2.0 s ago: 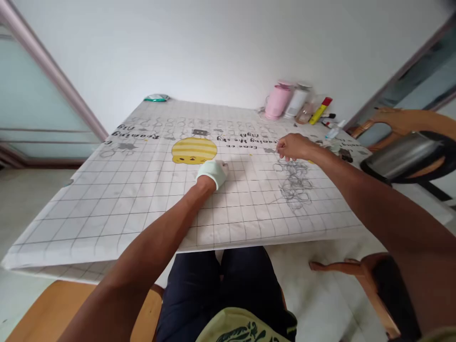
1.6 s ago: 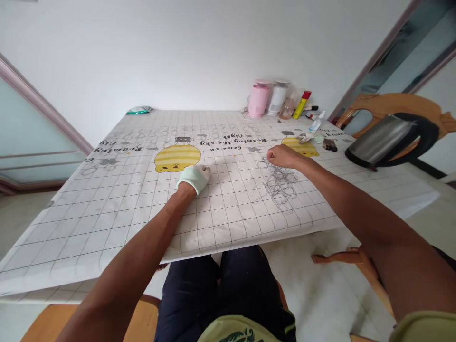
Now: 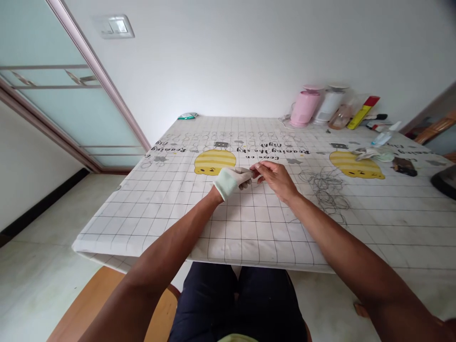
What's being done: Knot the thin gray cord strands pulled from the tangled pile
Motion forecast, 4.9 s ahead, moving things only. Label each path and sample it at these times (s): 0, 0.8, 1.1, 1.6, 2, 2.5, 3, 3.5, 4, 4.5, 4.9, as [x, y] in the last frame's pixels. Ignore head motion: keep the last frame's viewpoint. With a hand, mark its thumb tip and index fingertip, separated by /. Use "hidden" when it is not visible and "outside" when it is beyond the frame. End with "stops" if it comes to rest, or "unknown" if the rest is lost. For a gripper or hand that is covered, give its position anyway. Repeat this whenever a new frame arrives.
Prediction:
thin gray cord strand: [254, 172] [258, 176] [253, 174] [252, 179] [254, 177] [254, 179] [253, 175] [251, 186] [252, 190] [256, 186] [255, 183]
left hand: [253, 173]/[254, 179] [252, 179]/[252, 189] [245, 170]/[246, 181] [249, 176]/[247, 185] [253, 174]/[255, 176] [254, 177]/[252, 182] [251, 173]/[249, 177] [253, 186]/[246, 189] [248, 193]/[245, 195] [249, 189]/[247, 191] [248, 188]/[247, 190]
right hand: [256, 163]/[253, 170] [271, 158]/[266, 167] [257, 171]/[259, 181] [250, 177]/[252, 188] [252, 173]/[254, 184] [253, 177]/[254, 188] [261, 168]/[254, 172] [264, 178]/[259, 182] [265, 183]/[264, 189] [266, 178]/[264, 185] [265, 176]/[263, 183]

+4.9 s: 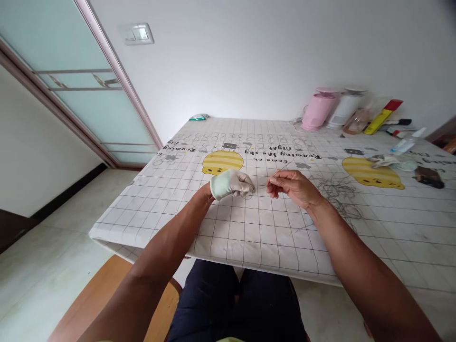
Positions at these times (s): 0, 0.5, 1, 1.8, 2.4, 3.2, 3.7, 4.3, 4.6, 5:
thin gray cord strand: [261, 186] [265, 175] [266, 170] [261, 173] [257, 175] [259, 178] [259, 181] [256, 181] [258, 180] [261, 178]
left hand: [253, 190]/[252, 193] [251, 164]/[257, 177] [262, 170]/[266, 169] [259, 169]/[263, 175] [253, 169]/[258, 168] [256, 172]/[260, 172] [256, 177]/[261, 175] [256, 178]/[259, 183] [259, 179]/[259, 182] [259, 178]/[261, 174]
right hand: [271, 179]/[269, 186] [276, 170]/[272, 175] [273, 165]/[267, 167] [268, 169]/[265, 172] [264, 172]/[263, 169] [259, 179]/[259, 170] [260, 178]/[256, 171] [258, 183]/[254, 188] [263, 182]/[256, 185] [266, 181]/[256, 176]

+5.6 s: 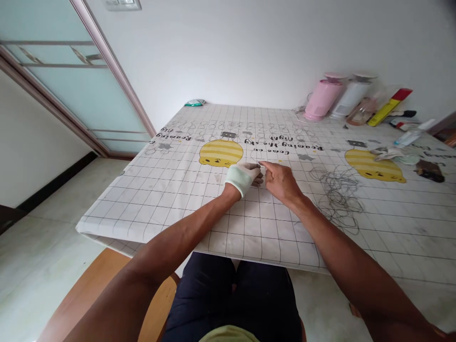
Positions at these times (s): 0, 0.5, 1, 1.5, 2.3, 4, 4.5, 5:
thin gray cord strand: [261, 169] [258, 169] [263, 171] [266, 166] [265, 169] [178, 159] [171, 155] [166, 148]
left hand: [261, 171]/[263, 172] [259, 170]/[263, 173] [261, 174]/[266, 174] [258, 172]/[261, 176] [264, 165]/[264, 170] [258, 181]/[262, 175] [259, 190]/[267, 183] unknown
right hand: [268, 173]/[256, 167] [261, 165]/[260, 173] [269, 161]/[263, 157] [272, 162]/[265, 158] [268, 162]/[262, 160] [185, 154]/[185, 156] [178, 152]/[177, 153] [189, 148]/[192, 150]

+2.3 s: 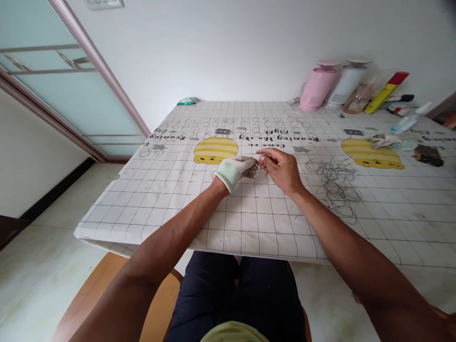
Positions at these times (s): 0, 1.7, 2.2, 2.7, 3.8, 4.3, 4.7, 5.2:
thin gray cord strand: [258, 163] [171, 159] [165, 155] [159, 149] hidden hidden hidden hidden
thin gray cord strand: hidden hidden hidden hidden hidden hidden [332, 169] [304, 170]
left hand: [258, 160]/[258, 165] [254, 177]/[258, 170] [254, 185]/[263, 178] unknown
right hand: [261, 156]/[255, 155] [178, 153]/[178, 156] [172, 152]/[171, 153] [182, 147]/[185, 149] [320, 184]/[316, 185] [320, 194]/[324, 201] [328, 167]/[333, 169] [305, 167]/[305, 170]

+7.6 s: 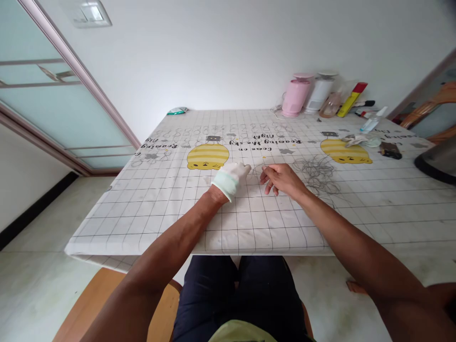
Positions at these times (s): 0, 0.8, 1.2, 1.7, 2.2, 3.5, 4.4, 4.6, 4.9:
thin gray cord strand: [256, 170] [241, 163] [247, 163] [247, 158] [251, 165] [251, 168] [251, 161] stops
left hand: [242, 172]/[246, 176] [235, 161]/[237, 161] [247, 167]/[246, 169] [243, 163]/[246, 162] [246, 171]/[252, 170] unknown
right hand: [260, 166]/[262, 179] [284, 177]/[286, 179] [248, 155]/[246, 159] [248, 158]/[257, 167] [249, 153]/[254, 163] [247, 163]/[249, 163] [247, 151]/[255, 151] stops

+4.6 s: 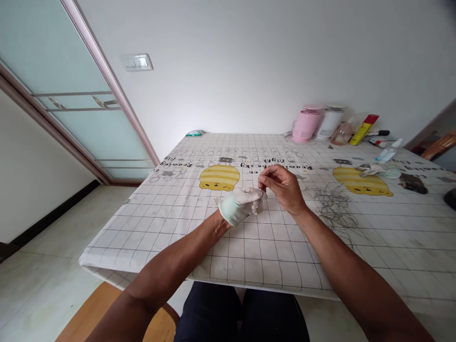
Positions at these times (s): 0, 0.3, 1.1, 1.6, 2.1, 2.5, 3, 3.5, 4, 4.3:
thin gray cord strand: [263, 188] [264, 189] [264, 193] [265, 193] [261, 194] [258, 171] [253, 182] [253, 184] [252, 186] [252, 188]
left hand: [264, 193]/[253, 206] [266, 194]/[254, 207] [266, 195]/[253, 208] [259, 195]/[254, 203] [257, 198]/[254, 205] [241, 175]/[244, 172] [250, 180]/[254, 179] [251, 184]/[257, 189] [247, 187]/[255, 192] [250, 193]/[254, 199]
right hand: [261, 177]/[265, 179] [260, 178]/[263, 179] [266, 183]/[257, 170] [269, 185]/[262, 174] [264, 186]/[263, 191] [278, 169]/[274, 177] [258, 183]/[254, 188] [255, 184]/[252, 184] [255, 187]/[248, 185] [255, 189]/[247, 188]

